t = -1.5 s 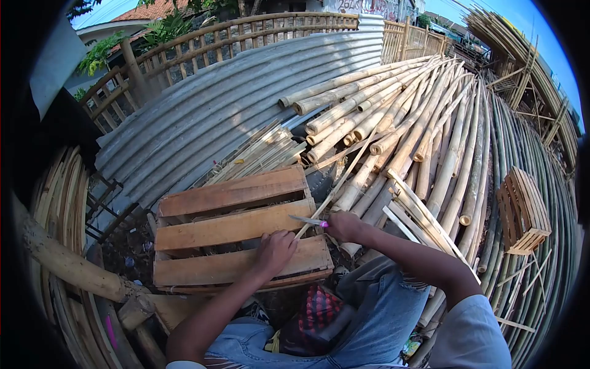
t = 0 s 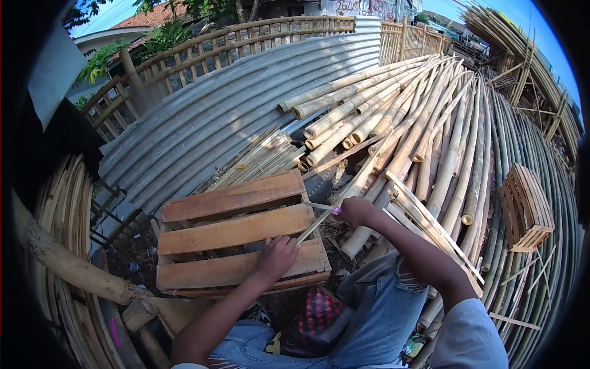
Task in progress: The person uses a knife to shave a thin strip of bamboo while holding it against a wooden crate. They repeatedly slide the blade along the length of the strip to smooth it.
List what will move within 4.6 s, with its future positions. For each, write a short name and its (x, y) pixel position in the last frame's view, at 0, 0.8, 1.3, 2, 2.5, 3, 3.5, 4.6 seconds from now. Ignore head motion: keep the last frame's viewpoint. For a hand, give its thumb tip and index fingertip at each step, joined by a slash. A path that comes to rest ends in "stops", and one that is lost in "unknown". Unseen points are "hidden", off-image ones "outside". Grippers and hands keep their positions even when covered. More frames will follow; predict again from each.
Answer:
thin bamboo strip: (347, 191) (341, 180) (337, 187) (337, 184) (336, 185) (338, 183) (340, 182) (335, 191)
knife with pink handle: (329, 208) (356, 202) (348, 206) (331, 183) (339, 199) (341, 198) (335, 199) (348, 243)
right hand: (340, 213)/(348, 213) (354, 207)/(358, 206) (342, 214)/(348, 220) (332, 195)/(343, 196) (346, 208)/(350, 209) (346, 212)/(352, 212) (338, 208)/(345, 210) (352, 260)/(369, 256)

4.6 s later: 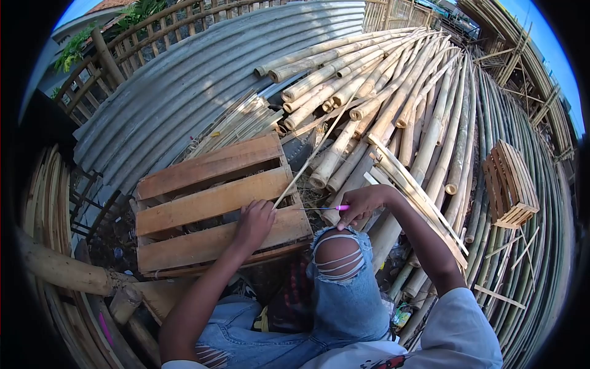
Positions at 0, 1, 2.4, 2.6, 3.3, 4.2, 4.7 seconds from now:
knife with pink handle: (332, 208) (301, 156) (308, 167) (318, 153) (298, 183) (299, 181) (310, 156)
right hand: (337, 228)/(355, 223) (302, 161)/(318, 171) (311, 172)/(323, 181) (319, 162)/(330, 168) (301, 182)/(318, 189) (301, 187)/(320, 193) (312, 167)/(325, 170)

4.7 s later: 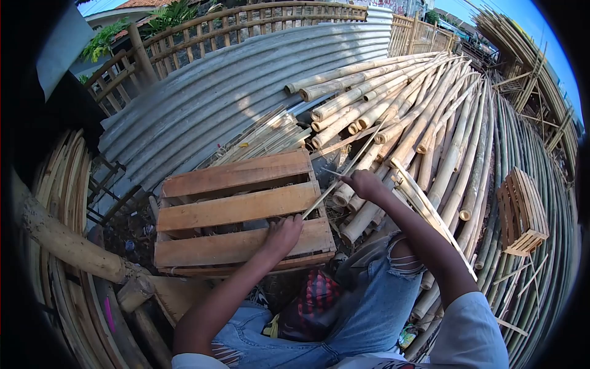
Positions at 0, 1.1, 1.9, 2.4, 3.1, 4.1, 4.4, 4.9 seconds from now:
knife with pink handle: (337, 174) (341, 172) (337, 180) (343, 170) (332, 189) (362, 170) (349, 179) (353, 176)
right hand: (339, 184)/(350, 188) (339, 178)/(355, 188) (340, 184)/(355, 193) (345, 177)/(360, 187) (338, 187)/(354, 195) (358, 181)/(367, 193) (350, 187)/(361, 197) (349, 185)/(359, 194)

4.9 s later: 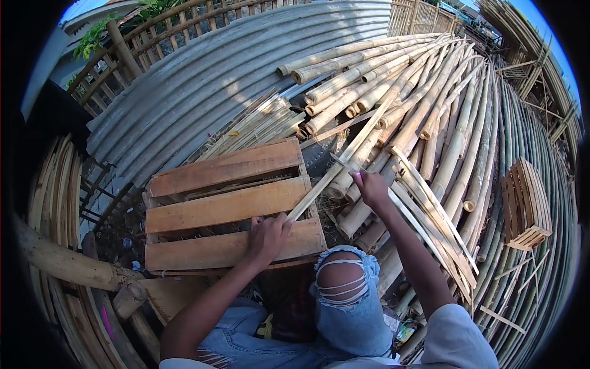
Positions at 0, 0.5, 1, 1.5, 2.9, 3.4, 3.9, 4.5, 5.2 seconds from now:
knife with pink handle: (348, 168) (330, 185) (324, 187) (333, 172) (328, 168) (327, 178) (330, 163) (335, 156) (346, 161)
right hand: (345, 178)/(356, 188) (342, 179)/(354, 187) (331, 189)/(344, 200) (338, 175)/(353, 189) (328, 175)/(347, 183) (335, 176)/(352, 187) (333, 167)/(351, 177) (340, 162)/(356, 174) (356, 158)/(373, 169)

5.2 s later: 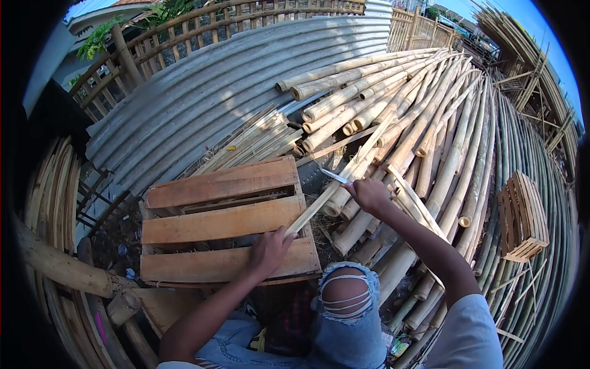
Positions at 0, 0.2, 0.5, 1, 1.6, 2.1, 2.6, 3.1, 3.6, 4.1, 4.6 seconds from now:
thin bamboo strip: (343, 176) (345, 173) (349, 171) (300, 232) (299, 237) (310, 227) (307, 229) (313, 218) (314, 219) (308, 224) (306, 222)
knife with pink handle: (341, 180) (360, 166) (361, 165) (374, 212) (351, 209) (359, 185) (365, 184) (340, 199) (323, 214) (321, 214) (327, 201)
left hand: (295, 235)/(284, 237) (296, 236)/(284, 237) (297, 235)/(286, 237) (282, 233)/(277, 231) (257, 200)/(282, 197) (288, 202)/(319, 203) (303, 247)/(301, 239) (315, 245)/(313, 221) (311, 245)/(311, 223) (304, 242)/(305, 228) (299, 238)/(306, 226)
right hand: (352, 178)/(368, 188) (362, 174)/(378, 182) (360, 173)/(375, 182) (370, 209)/(379, 229) (344, 221)/(348, 236) (352, 191)/(343, 195) (349, 192)/(346, 191) (330, 209)/(333, 213) (326, 221)/(335, 230) (319, 223)/(329, 229) (330, 211)/(343, 220)

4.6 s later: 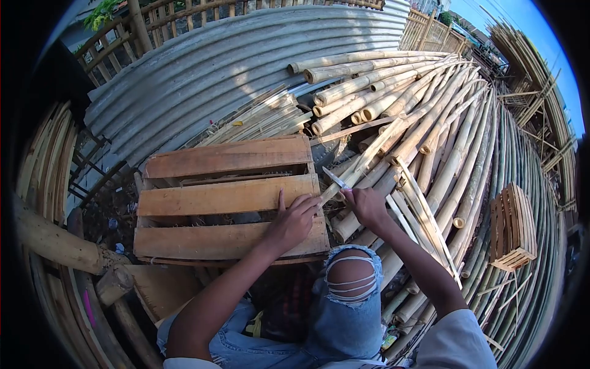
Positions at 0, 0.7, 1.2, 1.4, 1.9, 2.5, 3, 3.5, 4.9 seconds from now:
knife with pink handle: (340, 183) (345, 176) (340, 180) (360, 162) (345, 176) (373, 156) (336, 193) (374, 159) (340, 191)
right hand: (343, 193)/(354, 204) (343, 190)/(356, 203) (348, 182)/(362, 192) (360, 173)/(371, 184) (353, 181)/(368, 189) (367, 167)/(380, 178) (345, 189)/(358, 197) (369, 168)/(378, 182) (348, 193)/(359, 203)

